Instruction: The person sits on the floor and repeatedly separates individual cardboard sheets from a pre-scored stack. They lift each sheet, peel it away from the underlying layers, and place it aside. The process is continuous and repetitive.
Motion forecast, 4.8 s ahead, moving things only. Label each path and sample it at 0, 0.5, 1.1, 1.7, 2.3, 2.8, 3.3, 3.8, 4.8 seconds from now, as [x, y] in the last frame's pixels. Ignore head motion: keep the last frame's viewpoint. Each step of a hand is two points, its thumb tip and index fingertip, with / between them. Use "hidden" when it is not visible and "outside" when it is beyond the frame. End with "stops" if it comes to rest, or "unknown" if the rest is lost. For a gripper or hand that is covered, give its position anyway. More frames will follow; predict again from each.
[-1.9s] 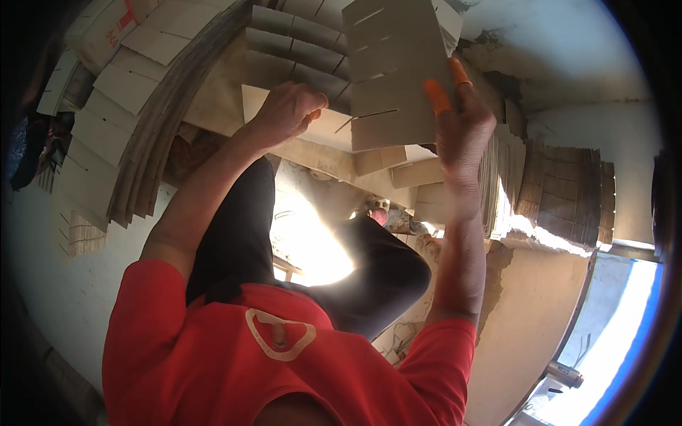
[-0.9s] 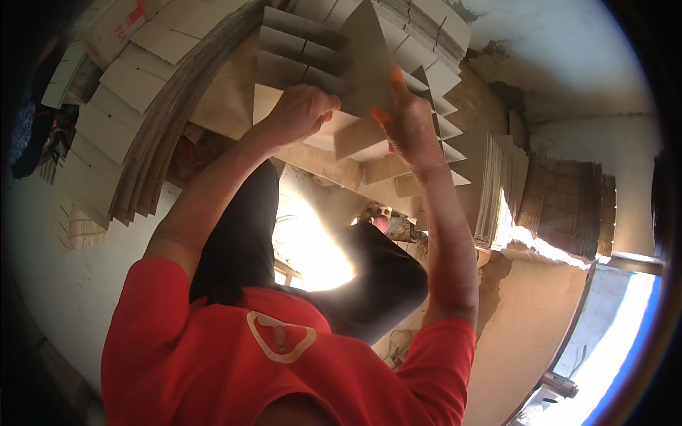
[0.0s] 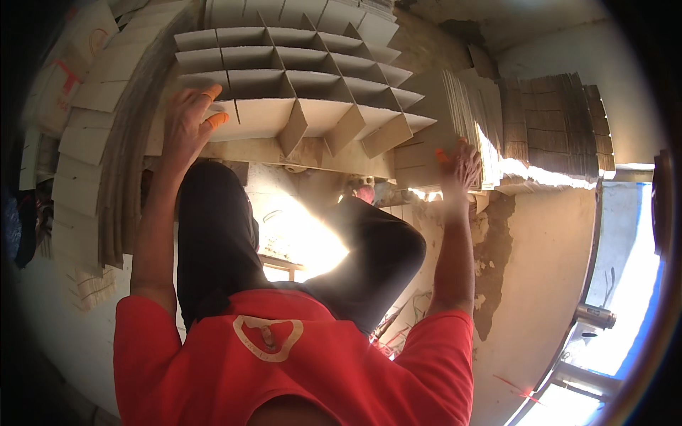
cardboard divider grid: [304, 85] [296, 85] [229, 75] [223, 77] [219, 76] [235, 75] [281, 72] [286, 77] [97, 117]
short slotted cardboard sheet: [288, 85] [288, 85] [288, 85] [288, 85] [288, 85] [288, 85] [288, 85] [290, 70] hidden
short slotted cardboard sheet: [426, 126] [485, 62] [276, 44] [267, 47] [256, 50] [245, 58] [239, 67] [250, 83] hidden
left hand: [220, 114]/[218, 88] [224, 117]/[226, 101] [223, 111]/[225, 101] [223, 108]/[227, 99] [223, 106]/[228, 98] [225, 102]/[230, 94] [225, 102]/[229, 94] [229, 105]/[229, 64] [94, 116]/[95, 88]
right hand: [446, 146]/[463, 139] [495, 116]/[502, 112] [306, 34]/outside [284, 30]/outside [268, 36]/[263, 3] [248, 57]/[247, 34] [246, 71]/[243, 65] [332, 36]/[363, 19] [452, 127]/[471, 110]

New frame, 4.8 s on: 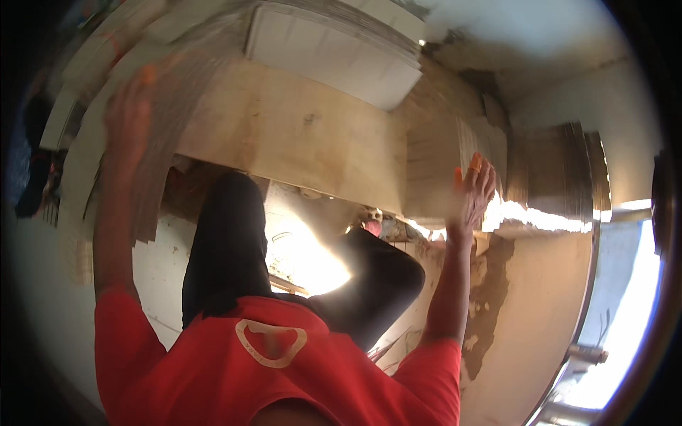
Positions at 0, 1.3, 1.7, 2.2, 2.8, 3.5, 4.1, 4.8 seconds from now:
short slotted cardboard sheet: [435, 165] [463, 98] [451, 92] [446, 87] [439, 90] [415, 85] [441, 88] [433, 78]
long slotted cardboard strip: [330, 62] [330, 62] [333, 64] [323, 70] [315, 94] [336, 107] [350, 136] [347, 135]
left hand: [140, 99]/[148, 73] [338, 68]/[347, 47] [355, 54]/[367, 43] [345, 70]/[351, 72] [352, 100]/[355, 102] [374, 123]/[379, 121] [373, 87]/[379, 66] [354, 65]/[362, 65]
right hand: [458, 168]/[476, 153] [472, 138]/[482, 137] [461, 129]/[476, 123] [452, 127]/[471, 119] [450, 128]/[469, 117] [420, 129]/[429, 121] [426, 131]/[448, 116] [427, 129]/[450, 110]

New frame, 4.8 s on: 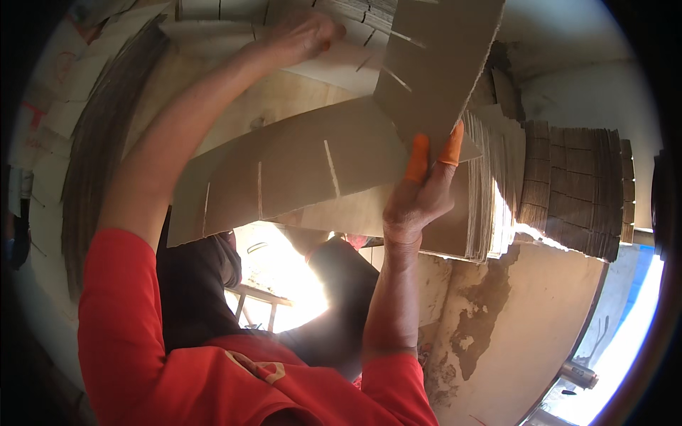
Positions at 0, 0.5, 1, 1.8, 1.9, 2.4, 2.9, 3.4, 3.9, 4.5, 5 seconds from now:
short slotted cardboard sheet: [437, 62] [423, 76] [439, 76] [426, 60] [428, 58] [430, 66] [426, 79] [425, 85] [408, 76] [389, 77] [392, 120]
long slotted cardboard strip: [298, 162] [298, 173] [304, 164] [298, 186] [295, 188] [298, 197] [301, 191] [302, 190] [296, 193] [284, 194] [290, 218]
long slotted cardboard strip: [282, 48] [276, 82] [300, 133] [297, 134] [296, 135] [301, 151] [302, 154] [307, 155] [296, 153] [280, 157] [292, 192]
long slotted cardboard strip: hidden [289, 33] [289, 33] [279, 41] [273, 39] [264, 46] [281, 60] [314, 108] [306, 99] [281, 114] [294, 164]
long slotted cardboard strip: hidden hidden hidden hidden hidden [278, 12] [278, 12] [278, 12] [279, 29] [277, 42] [289, 89]
left hand: [318, 41]/[329, 40] [347, 84]/[354, 86] [363, 115]/[364, 84] [323, 30]/[331, 24] [321, 32]/[325, 29] [326, 40]/[333, 42] [351, 63]/[360, 63] [363, 59]/[355, 27] [320, 19]/[335, 4] [328, 31]/[336, 30] [338, 73]/[339, 62]
right hand: [424, 146]/[464, 123] [413, 145]/[453, 120] [407, 153]/[442, 131] [405, 150]/[446, 126] [405, 150]/[445, 125] [411, 155]/[452, 130] [408, 160]/[441, 132] [404, 166]/[440, 138] [400, 157]/[434, 128] [388, 159]/[420, 126] [400, 189]/[414, 154]

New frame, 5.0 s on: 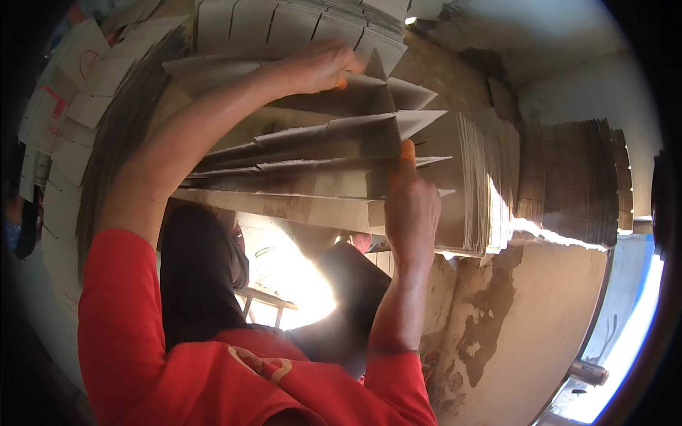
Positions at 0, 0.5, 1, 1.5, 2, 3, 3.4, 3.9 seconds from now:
short slotted cardboard sheet: [388, 117] [370, 221] stops
long slotted cardboard strip: [298, 207] [294, 192] [294, 192] [285, 191] [287, 188] stops
long slotted cardboard strip: [300, 177] [268, 135] stops
long slotted cardboard strip: [304, 144] [271, 147] stops
long slotted cardboard strip: [298, 91] [270, 96] stops
short slotted cardboard sheet: [439, 181] [439, 181] [453, 176] [443, 139] [378, 136] [349, 129] [324, 130] [318, 136]
left hand: [340, 80]/[341, 71] [261, 130]/[265, 110] [258, 115]/[263, 89] [256, 177]/[242, 172] [272, 181]/[266, 176] [276, 175]/[277, 168] [278, 172]/[279, 164] [282, 173]/[279, 168]
right hand: [398, 181]/[410, 150] [458, 204]/[473, 190] [468, 207]/[480, 203] [492, 175]/[522, 137] [431, 167]/[459, 117] [410, 159]/[426, 104] [377, 149]/[381, 99] [362, 159]/[362, 109]

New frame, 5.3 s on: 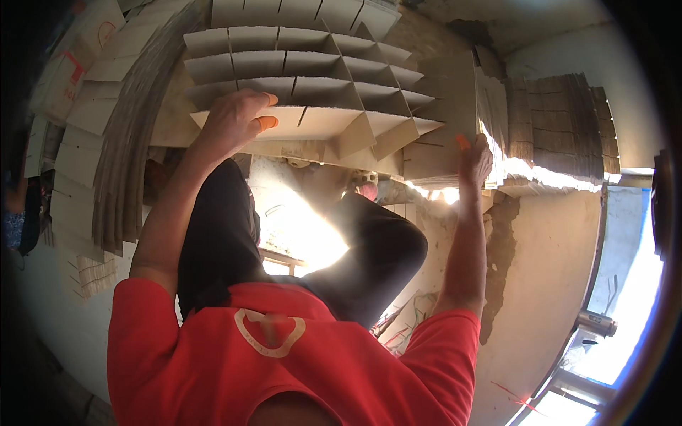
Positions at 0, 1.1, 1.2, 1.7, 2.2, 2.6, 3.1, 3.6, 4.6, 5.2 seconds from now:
long slotted cardboard strip: [307, 122] [286, 124] [285, 124] [286, 122] [282, 119] [289, 120] [319, 121] [316, 119] [257, 125] [247, 126]
short slotted cardboard sheet: [442, 117] [325, 53] [321, 51] [316, 48] [290, 65] [294, 76] [301, 136] stops
short slotted cardboard sheet: hidden hidden hidden hidden hidden hidden [433, 131] [446, 113] [278, 47] [268, 47]
left hand: [272, 121]/[271, 102] [268, 115]/[267, 111] [266, 112]/[266, 111] [263, 108]/[265, 110] [264, 109]/[266, 112] [271, 114]/[272, 107] [265, 109]/[266, 101] [264, 111]/[270, 97] [237, 110]/[240, 103] [237, 108]/[240, 101]
right hand: [466, 140]/[475, 141] [374, 57]/[377, 23] [368, 54]/[368, 24] [361, 60]/[367, 25] [312, 98]/[310, 51] [308, 119]/[305, 83] [450, 149]/[468, 139] [468, 136]/[472, 141] [314, 38]/[317, 9] [293, 35]/[303, 1]

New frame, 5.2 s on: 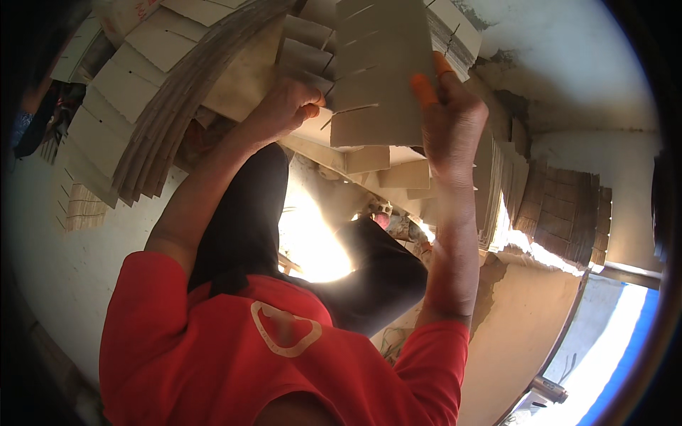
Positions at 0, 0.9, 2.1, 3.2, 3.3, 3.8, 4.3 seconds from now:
long slotted cardboard strip: [320, 130] [324, 120] [363, 146] hidden hidden hidden hidden
short slotted cardboard sheet: [382, 72] [348, 69] hidden hidden hidden hidden hidden
short slotted cardboard sheet: hidden hidden [461, 182] [461, 182] [461, 182] [521, 147] [517, 115]
left hand: [317, 109]/[321, 104] [319, 107]/[324, 101] [326, 85]/[347, 72] [171, 60]/[166, 58] [176, 54]/[171, 48] [329, 66]/[331, 48] [409, 53]/[427, 39]
right hand: [417, 79]/[435, 53] [364, 91]/[367, 73] [370, 125]/[375, 102] [468, 204]/[486, 198] [467, 207]/[484, 201] [509, 194]/[512, 197] [501, 155]/[517, 157]

